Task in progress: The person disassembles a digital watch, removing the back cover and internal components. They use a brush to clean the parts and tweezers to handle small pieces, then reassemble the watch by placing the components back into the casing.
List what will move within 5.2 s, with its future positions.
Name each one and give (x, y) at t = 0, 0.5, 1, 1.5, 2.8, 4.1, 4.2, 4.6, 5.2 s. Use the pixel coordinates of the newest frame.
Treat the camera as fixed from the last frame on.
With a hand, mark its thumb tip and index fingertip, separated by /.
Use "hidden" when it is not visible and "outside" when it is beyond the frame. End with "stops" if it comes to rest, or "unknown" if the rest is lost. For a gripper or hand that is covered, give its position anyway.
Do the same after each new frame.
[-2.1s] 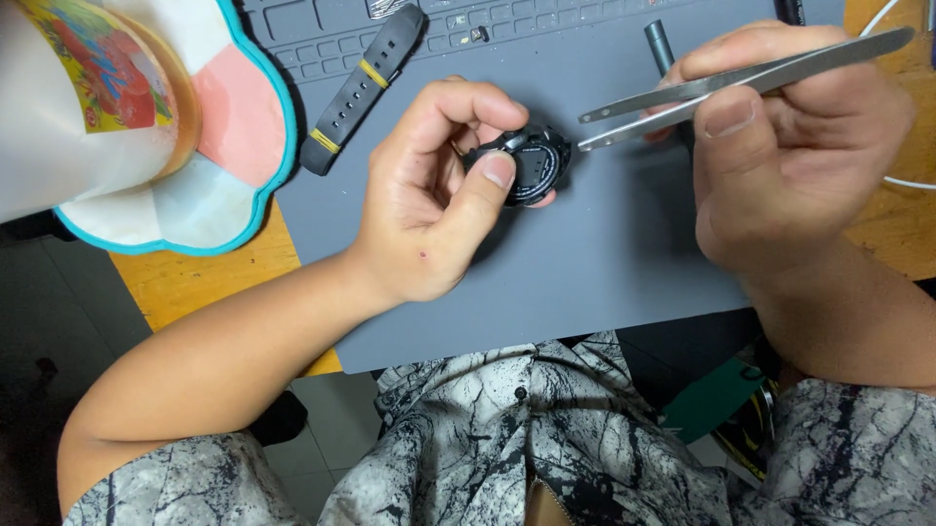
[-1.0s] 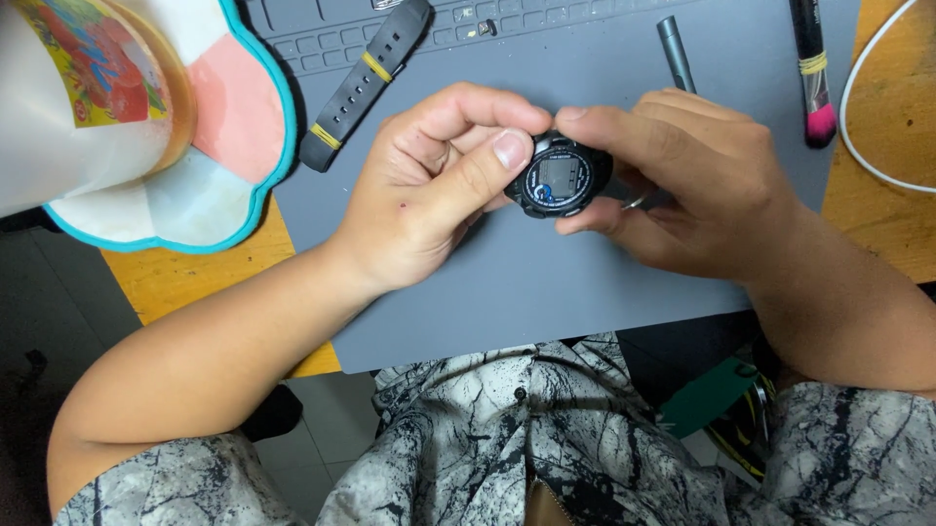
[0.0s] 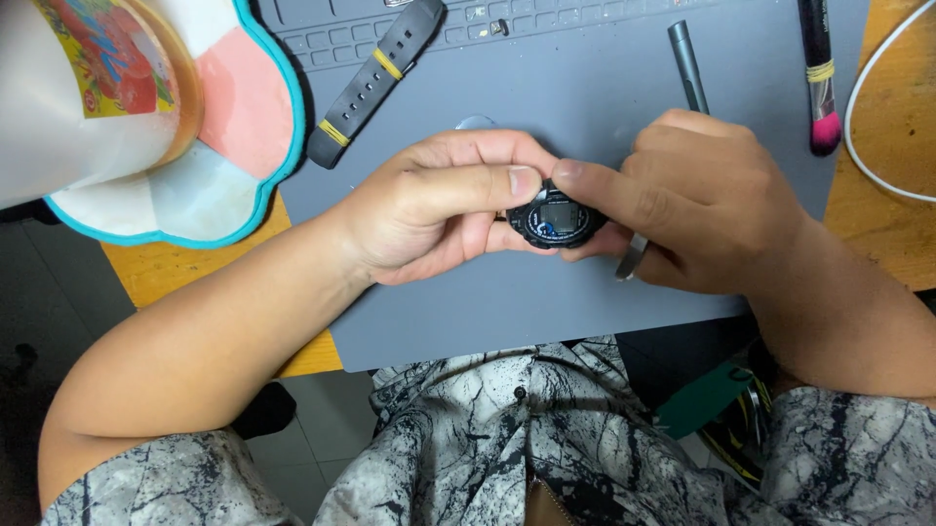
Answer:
black digital watch case: (557, 215) (579, 192) (558, 197) stops
metal tweezers: (636, 251) (749, 85) (680, 79) (610, 73) (526, 47) (522, 49) (523, 52) (655, 93) (539, 170)
small black watch button: (500, 26) (500, 26) (500, 26) (500, 26) (500, 26) (489, 60) (488, 63) (535, 114) (467, 96)
left hand: (527, 182)/(565, 186) (563, 220)/(595, 180) (551, 209)/(543, 172) (547, 189)/(479, 209) (565, 265)/(516, 261) (564, 268)/(521, 259) (561, 262)/(518, 256) (541, 188)/(559, 114) (483, 131)/(503, 136)
right hand: (589, 230)/(563, 172) (677, 102)/(670, 46) (737, 23)/(736, 75) (568, 70)/(601, 53) (499, 65)/(515, 63) (493, 39)/(515, 51) (494, 32)/(511, 53) (674, 64)/(660, 74) (631, 146)/(632, 108)

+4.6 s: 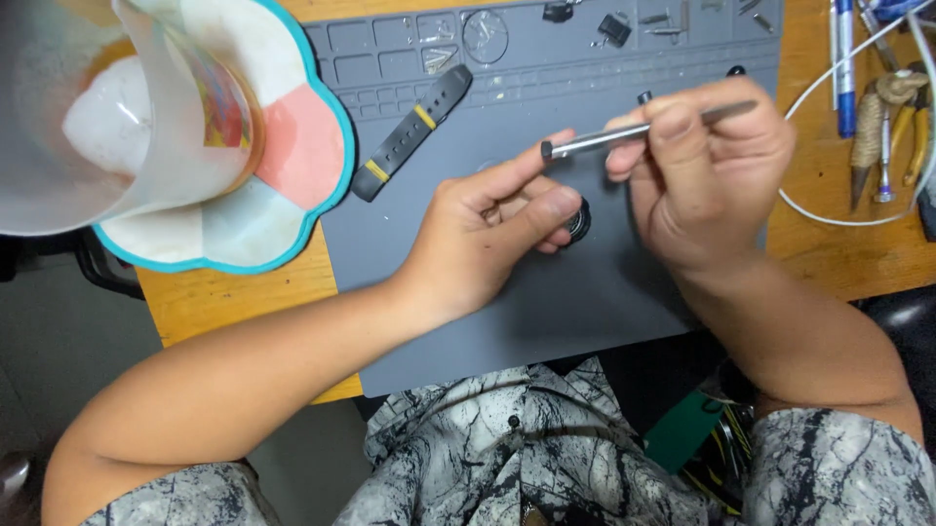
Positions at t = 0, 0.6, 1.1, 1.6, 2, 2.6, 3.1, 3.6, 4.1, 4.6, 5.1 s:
metal tweezers: (651, 129) (563, 187) (536, 213) (528, 226) (525, 217) (565, 217) (562, 181) (587, 178) (617, 175) (650, 171) (670, 125)
black brush with pink bristles: (737, 73) (737, 73) (730, 118) (666, 172) (702, 177) (695, 192) (743, 114) (735, 122) (729, 128) (755, 116) (755, 116)
small black watch button: (547, 150) (496, 135) (542, 154) (548, 165) (566, 192) (564, 184) (563, 177) (561, 159) (560, 142) stops
left hand: (564, 202)/(571, 148) (522, 156)/(533, 162) (543, 172)/(559, 185) (545, 183)/(552, 208) (566, 201)/(565, 206) (572, 214)/(576, 214) (560, 187)/(556, 202) (558, 143)/(556, 173) (535, 121)/(491, 144) (611, 149)/(629, 135) (575, 321)/(531, 331)
right hand: (665, 108)/(652, 117) (628, 172)/(626, 144) (751, 108)/(766, 69) (694, 176)/(714, 149) (729, 190)/(755, 164) (740, 191)/(754, 143) (776, 101)/(769, 79) unknown

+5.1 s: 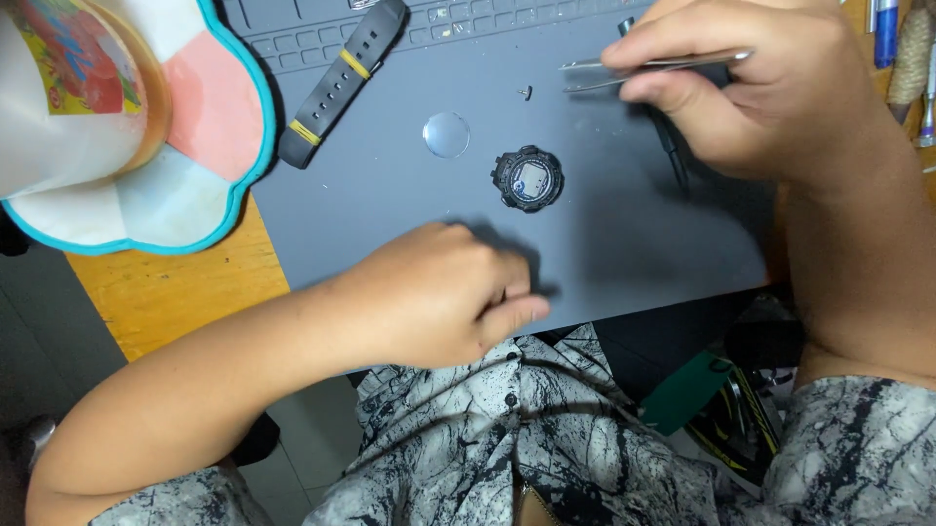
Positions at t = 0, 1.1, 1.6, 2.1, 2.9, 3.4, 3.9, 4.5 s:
black digital watch case: (528, 178) (528, 178) (570, 196) (560, 171) (560, 166) (558, 171) (560, 180) (565, 190)
metal tweezers: (655, 66) (642, 112) (778, 136) (748, 188) (719, 168) (690, 179) (696, 173) (762, 180)
small black watch button: (525, 92) (560, 99) (620, 129) (594, 212) (587, 196) (581, 200) (582, 205) hidden
left hand: (544, 306)/(495, 318) (579, 259)/(505, 137) (556, 251)/(583, 135) (535, 220)/(564, 87) (535, 209)/(553, 67) (526, 215)/(566, 76) (524, 215)/(572, 82) (529, 216)/(561, 79)
right hand: (617, 75)/(614, 58) (609, 121)/(600, 109) (730, 157)/(705, 127) (710, 198)/(680, 191) (675, 184)/(653, 169) (655, 197)/(635, 181) (649, 192)/(634, 177) (750, 188)/(706, 173)

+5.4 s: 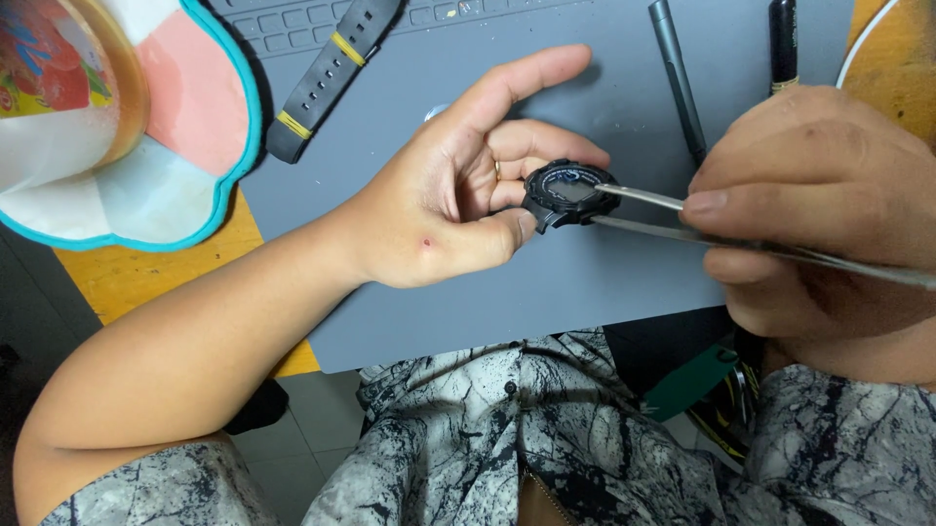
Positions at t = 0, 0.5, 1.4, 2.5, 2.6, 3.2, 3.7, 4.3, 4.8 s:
black digital watch case: (570, 193) (569, 168) (574, 161) (557, 173) (557, 173) (582, 165) (585, 153) (585, 171) (587, 179)
metal tweezers: (768, 243) (744, 278) (721, 275) (639, 89) stops
left hand: (538, 219)/(572, 61) (535, 198)/(554, 41) (542, 192)/(549, 31) (557, 224)/(563, 40) (563, 220)/(564, 39) (550, 217)/(568, 110) (551, 204)/(566, 88) (547, 226)/(553, 111) (558, 235)/(550, 126)
right hand: (724, 259)/(692, 211) (730, 333)/(726, 269) (679, 289)/(678, 249) (590, 227)/(584, 106) (590, 219)/(578, 120) (595, 216)/(608, 101) (611, 210)/(621, 94) (607, 234)/(630, 104) (607, 231)/(631, 111)

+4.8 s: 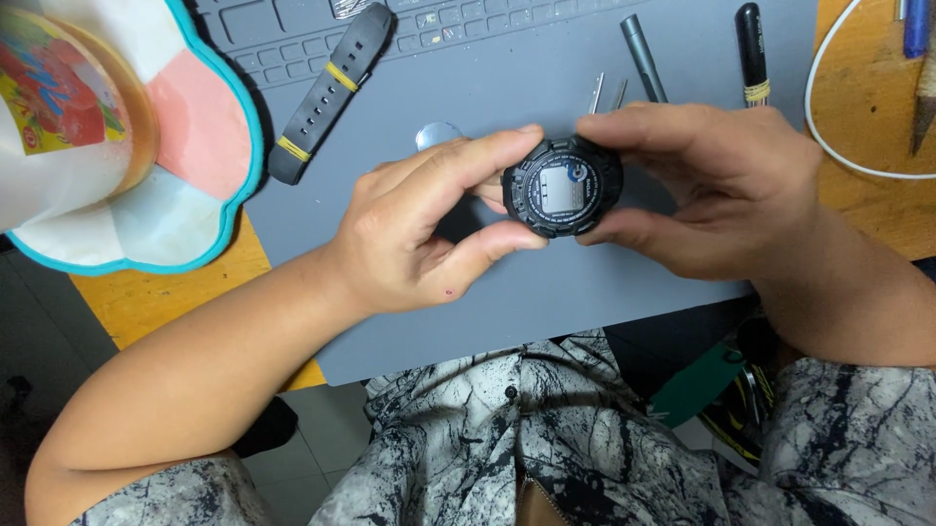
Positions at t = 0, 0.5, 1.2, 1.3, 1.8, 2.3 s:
black digital watch case: (562, 187) (566, 184) (566, 186) (562, 184) (437, 294) (405, 305)
left hand: (536, 241)/(521, 139) (542, 241)/(525, 135) (541, 235)/(525, 137) (540, 234)/(522, 141) (522, 144)/(528, 91) (380, 105)/(423, 69)
right hand: (586, 235)/(600, 121) (597, 236)/(599, 118) (590, 227)/(597, 123) (589, 223)/(595, 124) (559, 194)/(552, 121) (427, 337)/(402, 303)

